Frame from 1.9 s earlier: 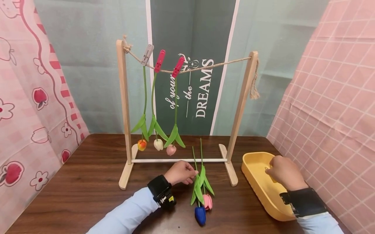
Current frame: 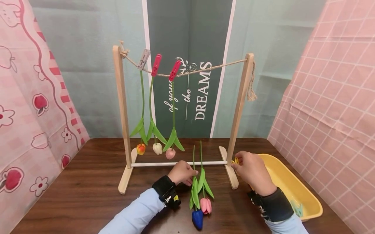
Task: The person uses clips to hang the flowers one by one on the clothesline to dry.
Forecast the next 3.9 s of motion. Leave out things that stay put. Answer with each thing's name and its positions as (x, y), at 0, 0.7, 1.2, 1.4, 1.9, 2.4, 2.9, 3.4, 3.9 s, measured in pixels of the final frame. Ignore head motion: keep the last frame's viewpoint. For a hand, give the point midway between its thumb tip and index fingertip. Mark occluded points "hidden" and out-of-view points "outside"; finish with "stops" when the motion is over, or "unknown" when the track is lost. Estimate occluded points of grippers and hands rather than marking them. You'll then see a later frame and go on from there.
blue tulip: (195, 187) (194, 177) (194, 166) (194, 160) (193, 147) (192, 138) (191, 132) (189, 131) hidden
yellow clothespin: (235, 161) (231, 148) (228, 134) (226, 127) (221, 111) (217, 94) (211, 74) (201, 62) hidden
left hand: (200, 178) (200, 168) (200, 160) (200, 156) (199, 146) (199, 138) (198, 132) (196, 130) unknown
right hand: (239, 164) (236, 148) (232, 133) (230, 124) (225, 107) (223, 89) (217, 66) (208, 53) unknown

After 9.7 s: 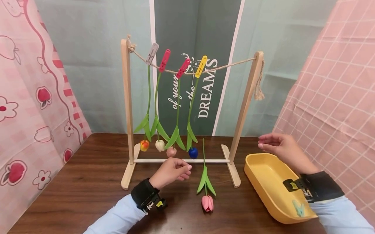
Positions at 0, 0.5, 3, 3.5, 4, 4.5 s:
light blue clothespin: (299, 209) (299, 209) (299, 209) (296, 207) (293, 206) (284, 193)
right hand: (264, 144) (278, 163) unknown

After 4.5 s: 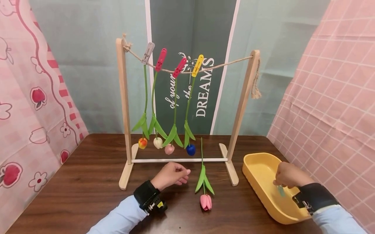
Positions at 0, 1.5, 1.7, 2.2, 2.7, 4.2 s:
bright pink tulip: (203, 174) (203, 174) (203, 174) (203, 174) (204, 175) (210, 158)
light blue clothespin: (281, 190) (243, 151) (239, 151) (233, 152) (230, 153) (238, 136)
left hand: (193, 175) (202, 169) (203, 169) (207, 171) (209, 172) (216, 160)
right hand: (282, 184) (250, 148) (246, 148) (241, 147) (237, 149) (248, 132)

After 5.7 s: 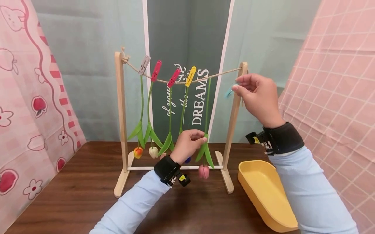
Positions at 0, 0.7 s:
light blue clothespin: (231, 92) (216, 67)
right hand: (240, 83) (226, 57)

